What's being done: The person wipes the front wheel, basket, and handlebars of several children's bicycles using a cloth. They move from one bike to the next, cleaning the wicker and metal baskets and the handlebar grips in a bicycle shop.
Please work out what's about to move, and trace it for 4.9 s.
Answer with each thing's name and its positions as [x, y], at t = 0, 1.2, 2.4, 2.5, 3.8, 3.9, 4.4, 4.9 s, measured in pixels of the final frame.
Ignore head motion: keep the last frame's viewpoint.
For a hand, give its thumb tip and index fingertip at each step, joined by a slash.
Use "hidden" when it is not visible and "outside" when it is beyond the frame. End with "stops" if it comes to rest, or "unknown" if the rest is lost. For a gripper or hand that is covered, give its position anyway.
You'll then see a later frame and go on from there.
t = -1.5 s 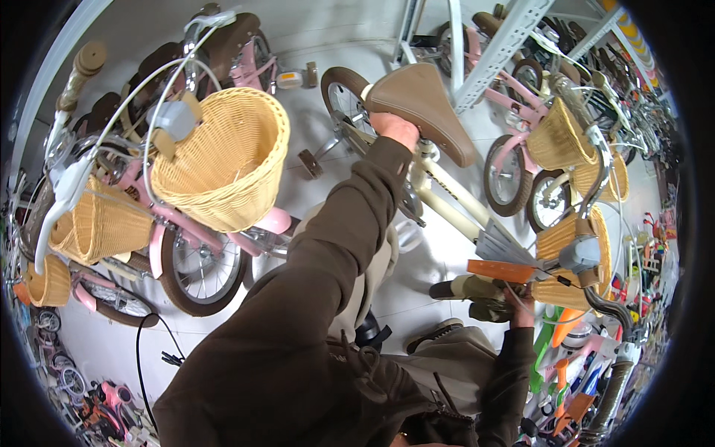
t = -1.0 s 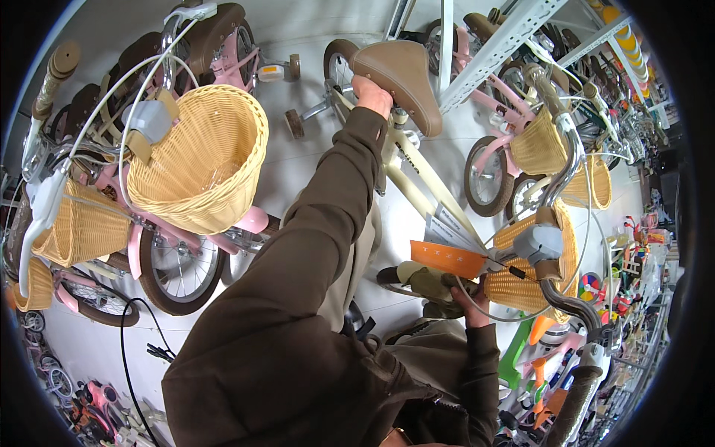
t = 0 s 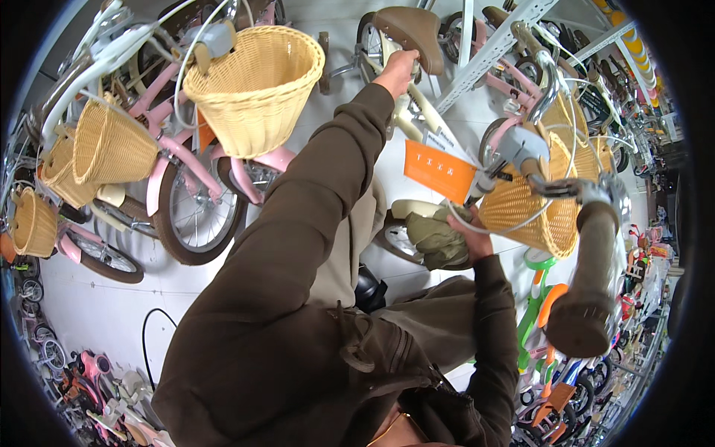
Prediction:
cream children's bicycle with wicker basket: [436, 134] [422, 100] stops
olive green cloth: [436, 238] [431, 202] [446, 208] [442, 211] [315, 183] [316, 169] [340, 183] [311, 182]
pink children's bicycle with wicker basket: [255, 101] [255, 101] [255, 101] [255, 101] [255, 101] [255, 101] [255, 101] [268, 88]
left hand: [418, 51]/[419, 56] [423, 140]/[440, 149] [455, 188]/[436, 162] [453, 191]/[433, 159] [269, 157]/[285, 135] [281, 158]/[290, 131] [244, 136]/[255, 137] [262, 129]/[256, 135]
right hand: [449, 218]/[452, 204] [430, 161]/[428, 153] [451, 186]/[446, 173] [451, 186]/[444, 167] [350, 203]/[346, 190] [360, 186]/[352, 175] [344, 161]/[336, 156] [290, 167]/[292, 143]

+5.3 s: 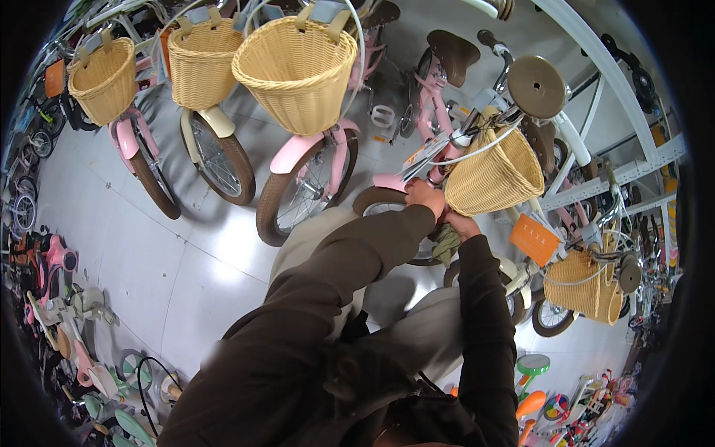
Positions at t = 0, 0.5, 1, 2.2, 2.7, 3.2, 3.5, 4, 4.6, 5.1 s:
olive green cloth: [446, 240] [458, 275] [445, 300] [460, 147] [473, 180] [474, 155] [466, 133] [443, 123] [425, 150] [421, 163]
pink children's bicycle with wicker basket: [447, 140] [466, 165] [472, 184] [476, 189] stops
white and orange paper tag: [425, 156] [425, 156] [425, 156] [469, 198] [467, 203] [472, 205] [476, 197] [476, 197] [474, 213] [470, 204]
left hand: [431, 192]/[418, 185] [461, 219]/[457, 209] [457, 267]/[454, 259] [472, 130]/[475, 125] [483, 206]/[507, 203] [470, 182]/[485, 180] [455, 150]/[470, 151] [455, 139]/[462, 136] [432, 162]/[431, 155] [452, 172]/[466, 140]
right hand: [434, 221]/[430, 209] [451, 256]/[451, 240] [451, 273]/[448, 268] [466, 242]/[469, 238] [450, 254]/[463, 249] [456, 262]/[466, 251] stops

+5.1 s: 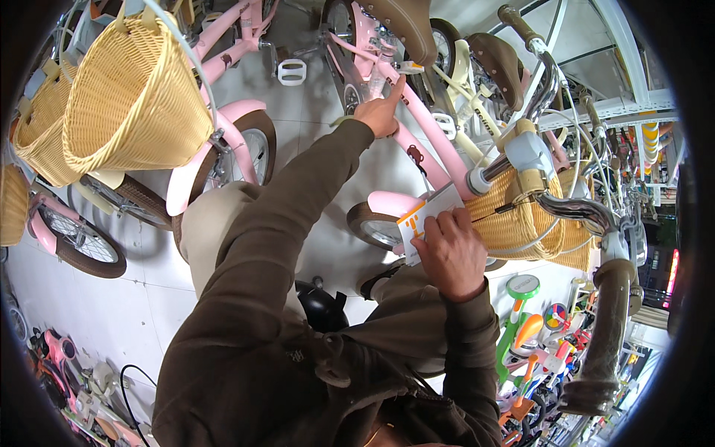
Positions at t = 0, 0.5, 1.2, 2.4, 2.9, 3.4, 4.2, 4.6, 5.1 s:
olive green cloth: [351, 118] [340, 112] [367, 103] [382, 194] [337, 190] [362, 190] [401, 194] [382, 194] [359, 195]
white and orange paper tag: [429, 219] [429, 218] [432, 216] [442, 213] [441, 211] [441, 210] stops
left hand: [393, 121]/[403, 79] [378, 109]/[386, 76] [394, 109]/[393, 102] [375, 194]/[386, 182] [369, 195]/[381, 190] [370, 192]/[382, 186] [408, 199]/[414, 176] [421, 209]/[432, 200] [364, 195]/[385, 179]

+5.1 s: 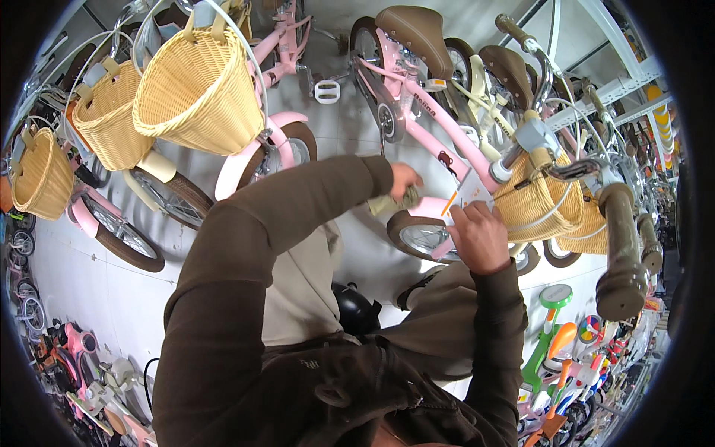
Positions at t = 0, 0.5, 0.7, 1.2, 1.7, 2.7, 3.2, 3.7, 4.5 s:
olive green cloth: [393, 201] [390, 95] [388, 95] [378, 85] [399, 130] [371, 66] [364, 39] [337, 54] [431, 22]
white and orange paper tag: [469, 197] [465, 189] [467, 189] [466, 192] [466, 190] [464, 181] [466, 183] [467, 182] [470, 187]
left hand: [398, 200]/[417, 186] [390, 103]/[397, 89] [385, 104]/[396, 90] [374, 98]/[385, 82] [394, 143]/[406, 137] [399, 78]/[403, 70] [396, 45]/[399, 39] [324, 46]/[327, 39] [426, 22]/[430, 18]
right hand: [452, 231]/[455, 216] [452, 236]/[453, 214] [453, 237]/[455, 216] [456, 247]/[455, 224] [453, 241]/[455, 217] [457, 231]/[460, 213] [460, 233]/[465, 217] [456, 231]/[459, 210] [449, 230]/[454, 221]

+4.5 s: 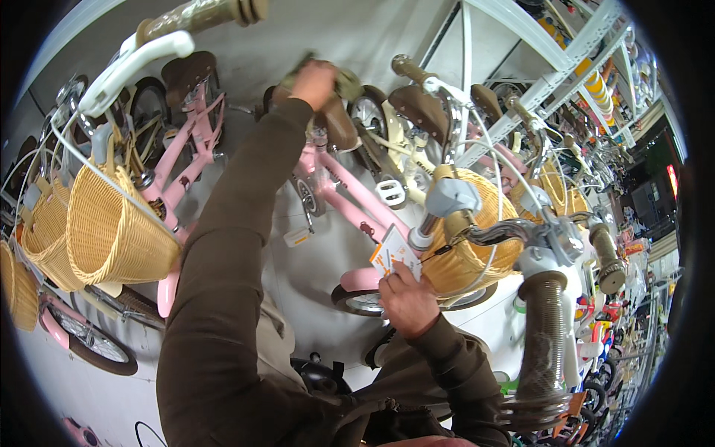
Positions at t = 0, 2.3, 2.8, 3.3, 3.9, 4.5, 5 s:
olive green cloth: [333, 80] [326, 194] [273, 153] [281, 143] [270, 133] [278, 160] [273, 146]
white and orange paper tag: [395, 257] [389, 267] [389, 267] [393, 263] [389, 273] [402, 275] [407, 288]
left hand: [328, 82]/[331, 76] [314, 181]/[330, 159] [266, 153]/[262, 142] [301, 138]/[307, 120] [264, 128]/[257, 121] [283, 170]/[281, 157] [266, 134]/[260, 113]

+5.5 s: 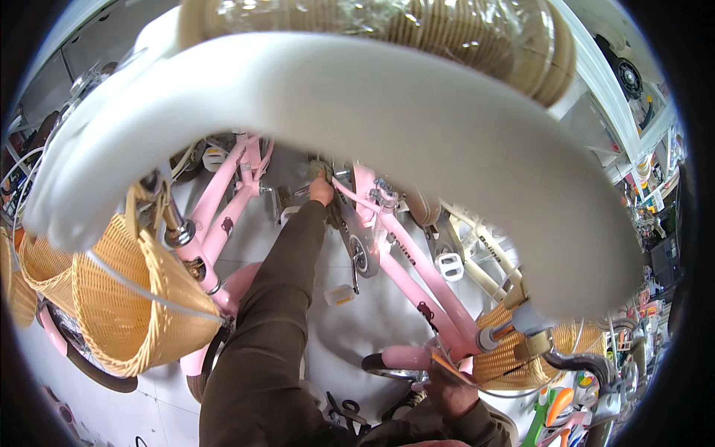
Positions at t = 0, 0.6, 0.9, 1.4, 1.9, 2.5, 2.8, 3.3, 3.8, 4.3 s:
olive green cloth: [320, 171] [365, 235] [390, 287] [397, 348] [410, 344] [185, 374] [202, 340] [225, 328] [223, 319] [204, 385]
white and orange paper tag: [451, 367] [448, 329] [445, 328] hidden hidden [444, 373] stops
left hand: [320, 186]/[319, 171] [372, 252]/[375, 241] [392, 275]/[390, 270] [388, 324]/[412, 311] [390, 354]/[425, 330] [161, 370]/[161, 344] [188, 329]/[183, 310] [207, 298]/[205, 271] [202, 289]/[200, 283] [183, 375]/[178, 369]
right hand: [426, 384]/[430, 356] [404, 379]/[409, 367] [393, 366]/[400, 356] [396, 367]/[422, 326] [398, 358]/[413, 318] [217, 379]/[192, 374] [233, 352]/[212, 347] [231, 337]/[237, 309] [240, 343]/[225, 323] [217, 389]/[209, 376]

